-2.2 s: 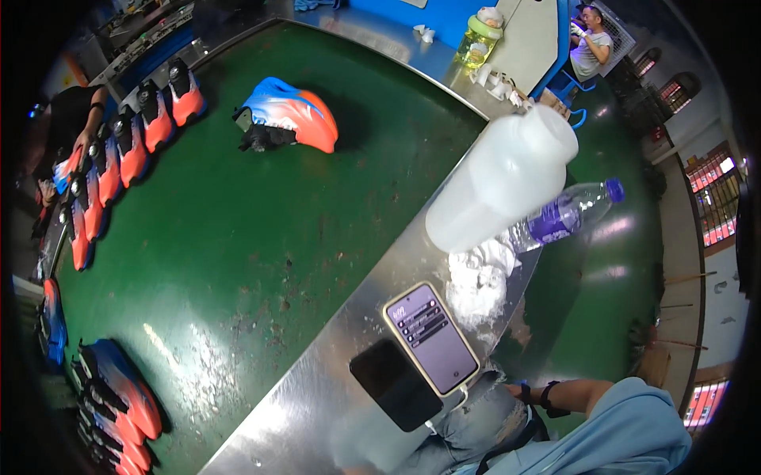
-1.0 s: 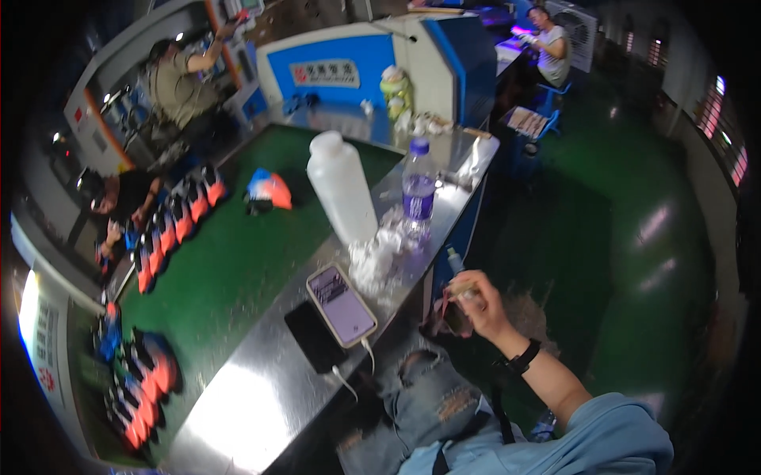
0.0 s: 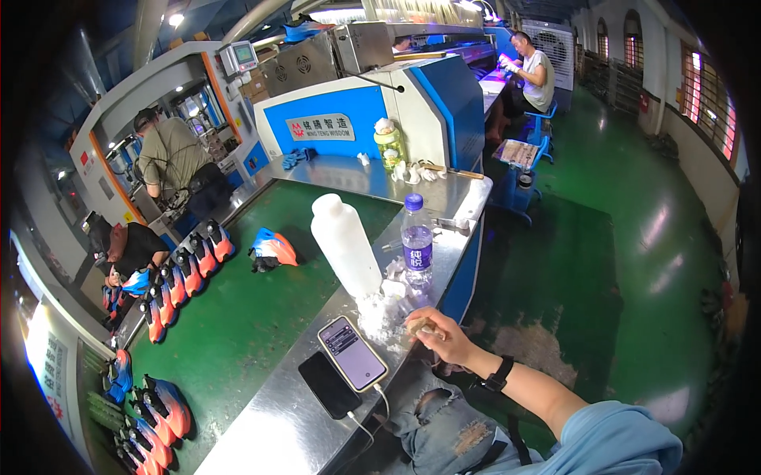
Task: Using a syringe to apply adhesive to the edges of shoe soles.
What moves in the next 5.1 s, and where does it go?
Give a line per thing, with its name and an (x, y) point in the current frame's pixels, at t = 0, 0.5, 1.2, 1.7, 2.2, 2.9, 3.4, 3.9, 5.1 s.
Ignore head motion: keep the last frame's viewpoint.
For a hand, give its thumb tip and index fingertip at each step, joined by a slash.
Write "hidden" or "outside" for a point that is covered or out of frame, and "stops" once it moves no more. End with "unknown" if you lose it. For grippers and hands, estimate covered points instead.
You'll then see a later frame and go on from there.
glue syringe with sponge pad: (420, 325) (469, 296) (493, 313) (475, 313) (496, 285) (493, 297) (446, 310) (438, 308) (412, 327)
left hand: outside outside (347, 471)/(345, 470) outside outside (395, 455)/(393, 450) (294, 468)/(295, 457) (329, 452)/(334, 444) (286, 267)/(289, 261)
right hand: (420, 334)/(411, 321) (472, 311)/(469, 298) (495, 322)/(492, 310) (480, 324)/(475, 314) (503, 292)/(502, 280) (500, 309)/(495, 296) (461, 324)/(452, 309) (453, 324)/(444, 309) (438, 331)/(423, 337)

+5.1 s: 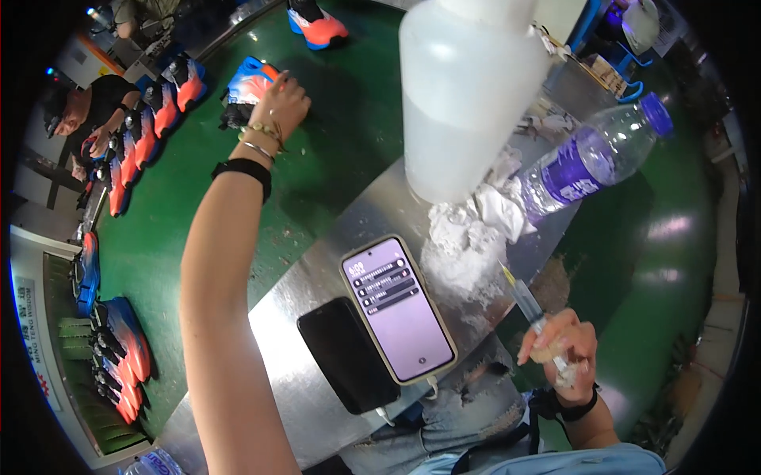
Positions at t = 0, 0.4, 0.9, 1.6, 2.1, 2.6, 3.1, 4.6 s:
glue syringe with sponge pad: (537, 321) (542, 336) outside outside outside outside (379, 472) (379, 471)
orange and blue sneaker: (252, 93) (165, 283) hidden outside outside outside (260, 443) outside
left hand: (294, 111)/(300, 101) (107, 249)/(92, 236) outside outside outside outside/(154, 452) (151, 447)/(124, 407) outside/(347, 469)
right hand: (585, 361)/(549, 349) (579, 354)/(550, 320) outside unknown

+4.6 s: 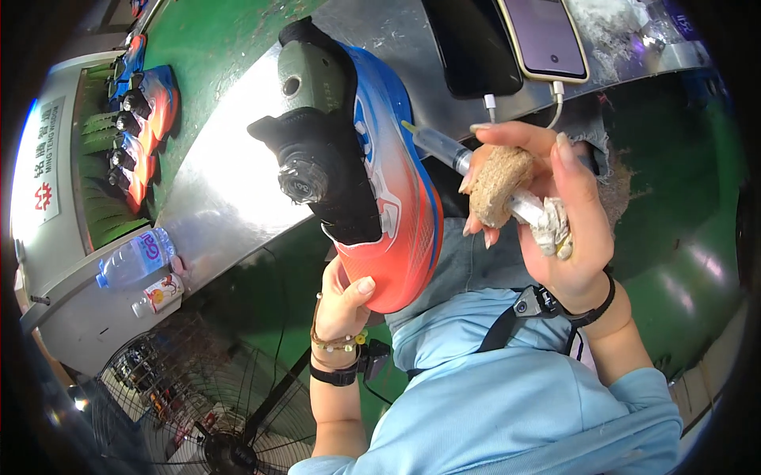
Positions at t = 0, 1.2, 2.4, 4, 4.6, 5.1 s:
glue syringe with sponge pad: (476, 169) (621, 210) (693, 177) (713, 217) (714, 208) (709, 176)
orange and blue sneaker: (357, 166) (415, 105) (279, 23) (165, 71) stops
left hand: (367, 280)/(375, 242) (504, 130)/(506, 67) (290, 31)/(334, 14) (305, 129)/(281, 103) (301, 130)/(281, 103) (283, 145)/(268, 119)
right hand: (576, 140)/(471, 135) (691, 355)/(662, 296) (720, 334)/(726, 231) (729, 255)/(727, 212) (731, 241)/(729, 203) (726, 209)/(720, 174)

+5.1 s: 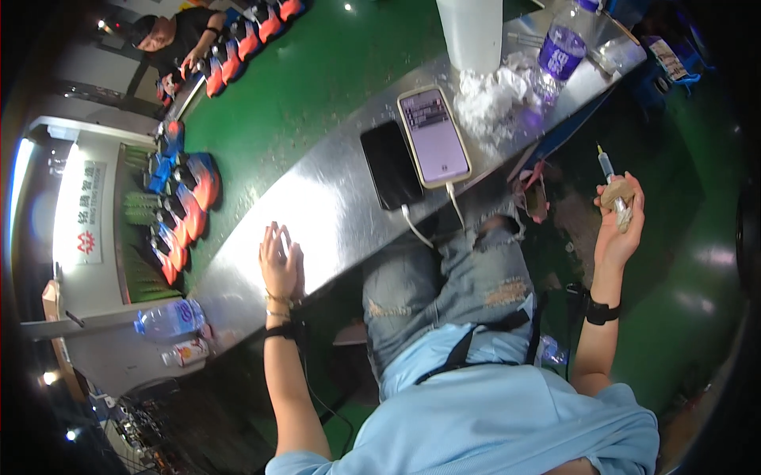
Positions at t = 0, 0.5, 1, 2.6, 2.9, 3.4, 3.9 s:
glue syringe with sponge pad: (612, 184) (535, 119) (527, 111) (346, 200) (343, 204) (378, 202) (364, 213)
orange and blue sneaker: hidden outside outside (197, 221) (239, 219) (246, 201) (279, 206)
left hand: (293, 247)/(282, 229) (318, 66)/(319, 67) outside (282, 237)/(253, 186) (296, 244)/(265, 171) (263, 219)/(257, 157) (231, 188)/(241, 159)
right hand: (640, 200)/(626, 174) (578, 137)/(551, 122) (569, 112)/(548, 118) (392, 162)/(364, 193) (349, 182)/(369, 192) (430, 190)/(423, 208) (428, 172)/(370, 195)

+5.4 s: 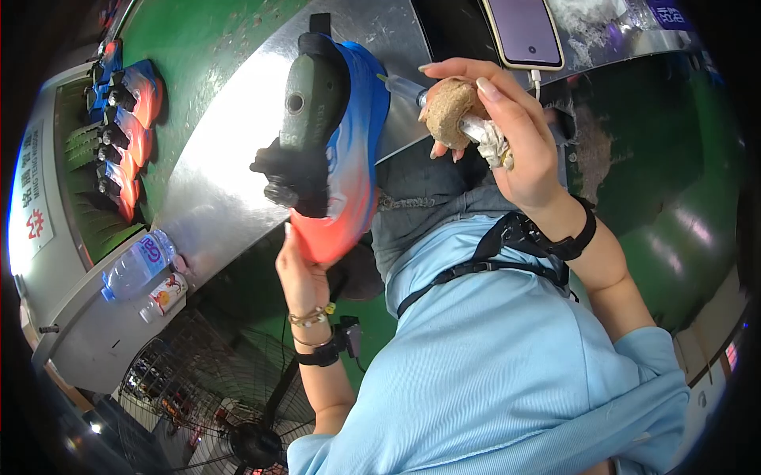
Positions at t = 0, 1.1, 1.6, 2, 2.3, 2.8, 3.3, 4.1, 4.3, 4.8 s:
glue syringe with sponge pad: (438, 104) (606, 156) (614, 135) (606, 107) (596, 105) (679, 78) (656, 71) (656, 77) (665, 72) (639, 73)
orange and blue sneaker: (329, 142) (385, 91) (392, 58) (373, 3) outside (212, 11) (152, 73) stops
left hand: (285, 231)/(307, 218) (462, 135)/(478, 83) (496, 68)/(489, 31) outside/(492, 4) outside/(495, 1) (214, 22)/(245, 12) outside outside (302, 9)/(335, 3) (241, 249)/(239, 228)
right hand: (495, 82)/(434, 74) (739, 227)/(693, 163) (716, 247)/(640, 172) (677, 205)/(632, 146) (659, 203)/(620, 149) (721, 165)/(695, 103) (685, 105)/(664, 77) (700, 129)/(673, 101) (696, 127)/(677, 101) (669, 87)/(641, 60)

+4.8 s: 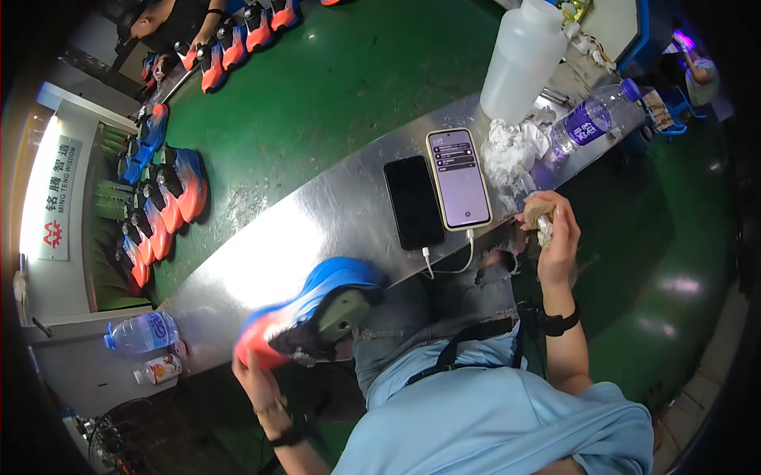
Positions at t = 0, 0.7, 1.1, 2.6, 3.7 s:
glue syringe with sponge pad: (536, 208) (435, 274) (428, 259) (427, 270) (419, 285)
orange and blue sneaker: (312, 313) (319, 286) (325, 265) (330, 250) (358, 280)
left hand: (248, 348)/(247, 333) (353, 258)/(323, 203) (350, 261)/(325, 199) (236, 229)/(250, 225) (365, 347)/(368, 320)
right hand: (562, 208)/(539, 196) (623, 292)/(509, 323) (566, 255)/(496, 295) (465, 263)/(432, 273) (457, 264)/(424, 278)

